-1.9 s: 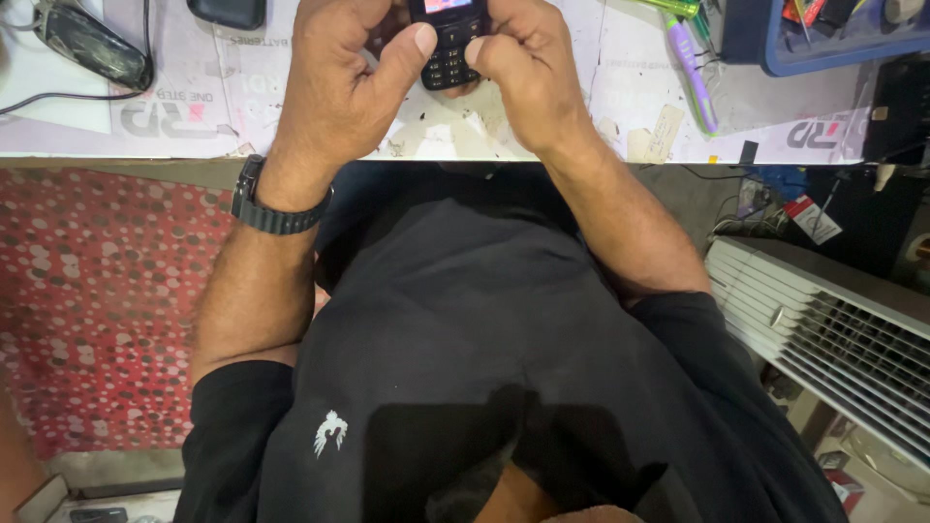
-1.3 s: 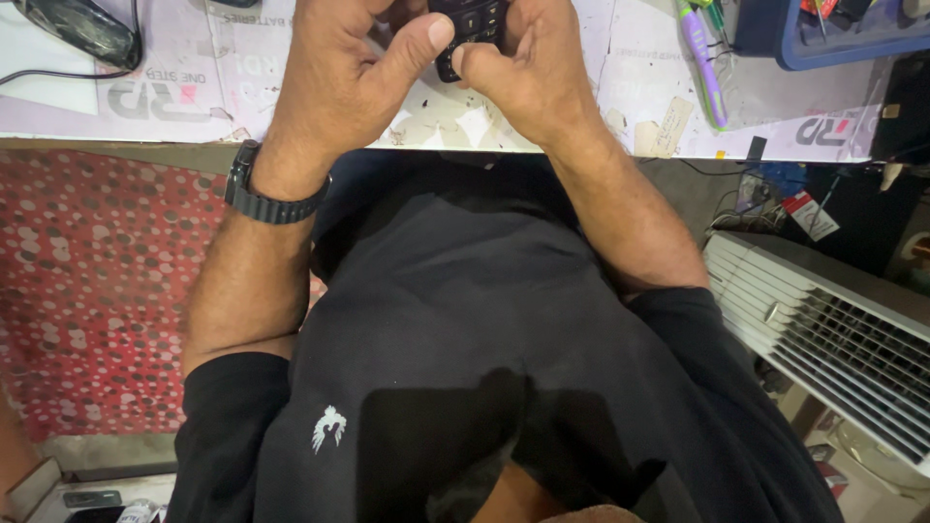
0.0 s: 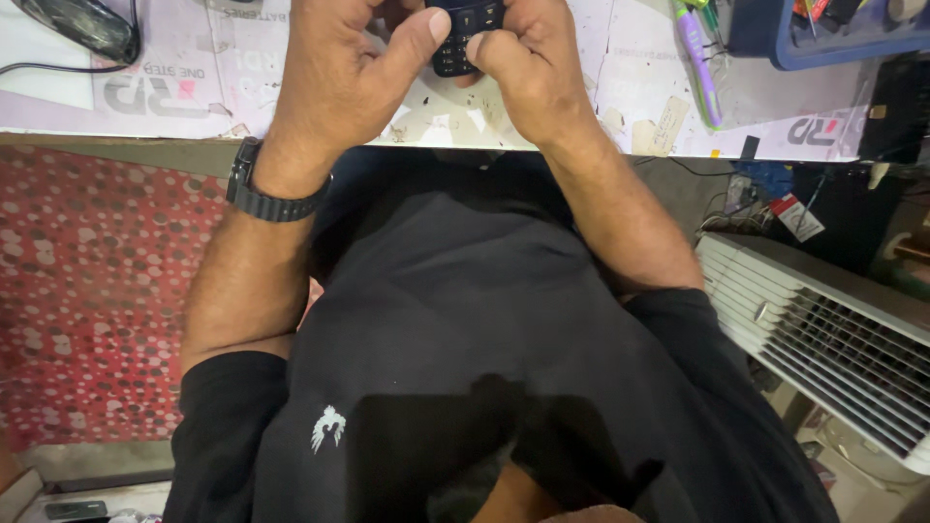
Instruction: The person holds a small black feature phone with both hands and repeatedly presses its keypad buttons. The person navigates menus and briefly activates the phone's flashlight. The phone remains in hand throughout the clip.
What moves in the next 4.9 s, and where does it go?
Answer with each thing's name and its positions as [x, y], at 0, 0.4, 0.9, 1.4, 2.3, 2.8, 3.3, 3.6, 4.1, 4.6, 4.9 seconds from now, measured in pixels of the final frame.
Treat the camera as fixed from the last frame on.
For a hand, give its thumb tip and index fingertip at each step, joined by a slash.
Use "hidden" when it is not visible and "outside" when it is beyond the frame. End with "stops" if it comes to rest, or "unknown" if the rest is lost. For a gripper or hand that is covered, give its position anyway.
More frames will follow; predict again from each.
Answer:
right hand: [479, 44]/[454, 27] [480, 49]/[456, 43] [491, 44]/[456, 33] [487, 60]/[451, 38] [463, 63]/[448, 18] [461, 64]/[452, 19] [472, 62]/[462, 45] [472, 55]/[470, 60] [481, 66]/[458, 52] [477, 59]/[455, 7] [491, 55]/[455, 18]

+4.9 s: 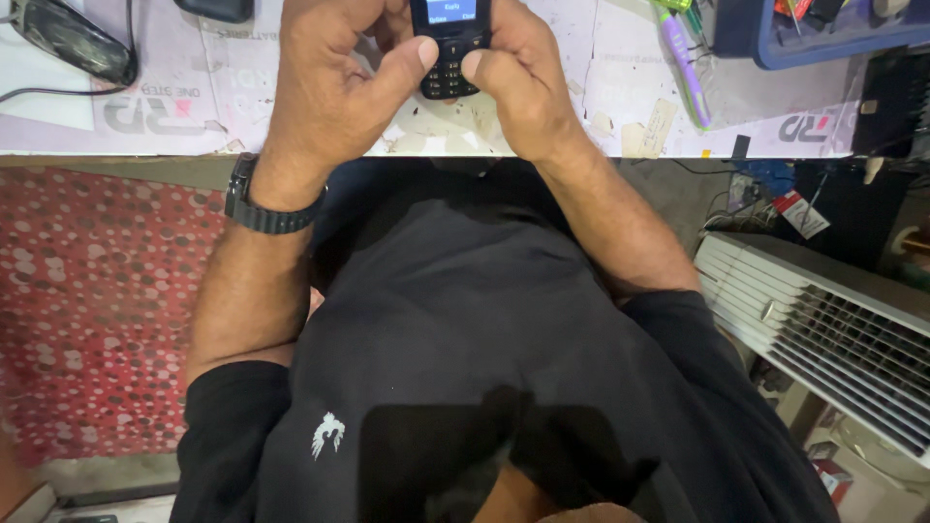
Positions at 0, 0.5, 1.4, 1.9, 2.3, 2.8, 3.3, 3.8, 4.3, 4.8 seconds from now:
right hand: [478, 68]/[440, 34] [484, 63]/[444, 49] [480, 74]/[441, 56] [477, 69]/[446, 59] [466, 71]/[445, 59] [457, 71]/[431, 50] [458, 65]/[448, 69] [458, 71]/[439, 54] [461, 65]/[438, 43] [454, 52]/[429, 42]

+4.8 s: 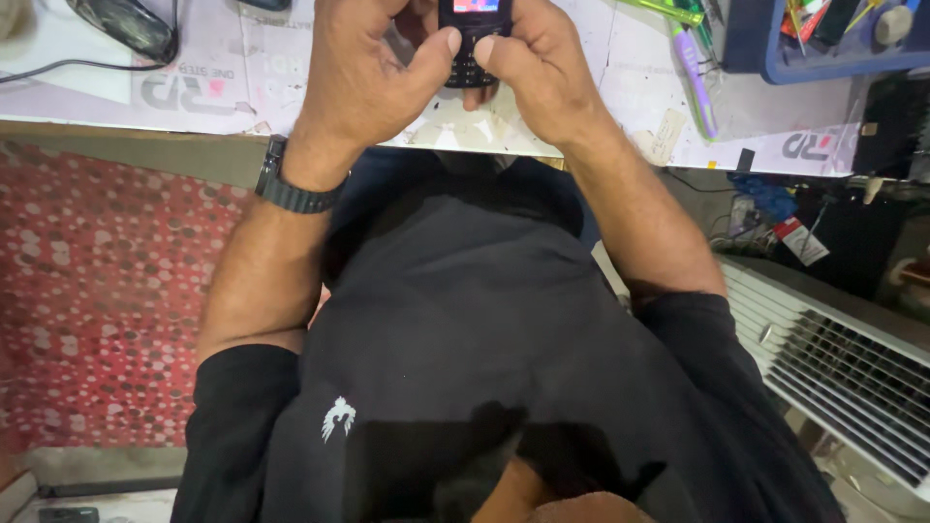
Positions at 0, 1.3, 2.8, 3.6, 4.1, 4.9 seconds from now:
left hand: [449, 37]/[439, 26] [453, 45]/[444, 6] [457, 43]/[447, 28] [459, 39]/[456, 5] [457, 35]/[451, 12] [454, 39]/[445, 18]
right hand: [487, 46]/[464, 36] [488, 59]/[467, 30] [505, 61]/[476, 58] [501, 48]/[471, 49] [503, 56]/[473, 58] [507, 59]/[476, 58]

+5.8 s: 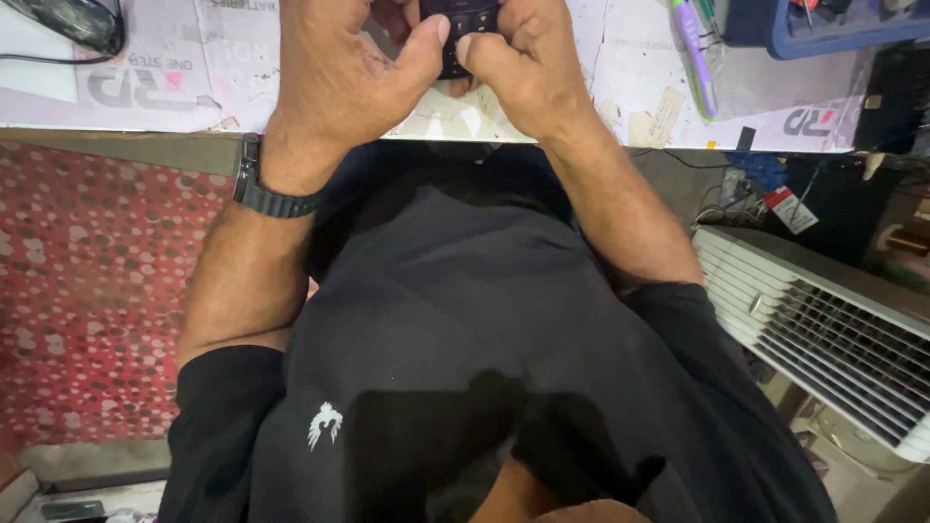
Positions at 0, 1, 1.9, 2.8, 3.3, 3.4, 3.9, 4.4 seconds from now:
right hand: [469, 46]/[449, 26] [469, 45]/[445, 38] [466, 48]/[439, 31] [482, 48]/[450, 49] [476, 46]/[450, 40] stops

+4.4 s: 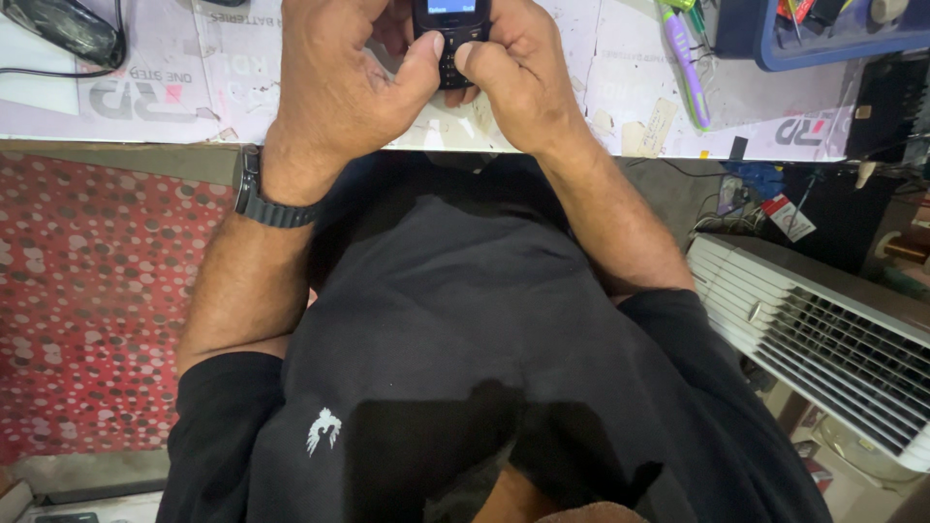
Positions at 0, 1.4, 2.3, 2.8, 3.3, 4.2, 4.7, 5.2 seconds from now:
left hand: [427, 36]/[420, 17] [429, 35]/[414, 22] [426, 37]/[407, 32] stops

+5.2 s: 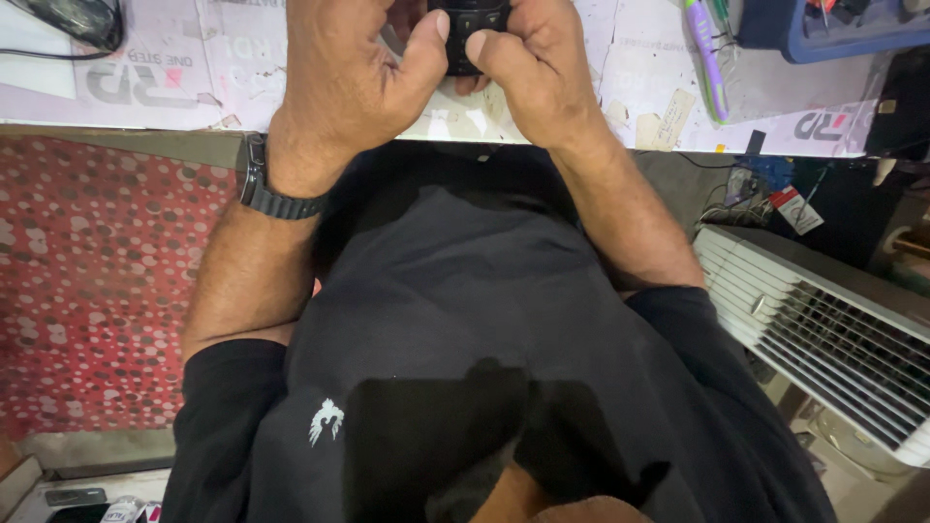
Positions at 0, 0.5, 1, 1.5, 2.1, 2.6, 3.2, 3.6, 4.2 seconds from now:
black feature phone: [466, 19] [465, 16] [471, 17] [473, 7] [472, 7] [473, 7] outside stops
left hand: [430, 20]/[422, 16] [425, 24]/outside [430, 21]/[428, 14] [431, 25]/outside [426, 20]/outside [427, 19]/outside [430, 17]/outside [432, 12]/outside [441, 27]/outside
right hand: [480, 40]/[452, 29] [483, 40]/[455, 26] [483, 33]/[455, 28] [484, 37]/[463, 12] [482, 40]/[458, 6] [480, 42]/[458, 12] [476, 50]/outside [470, 45]/outside [474, 54]/outside

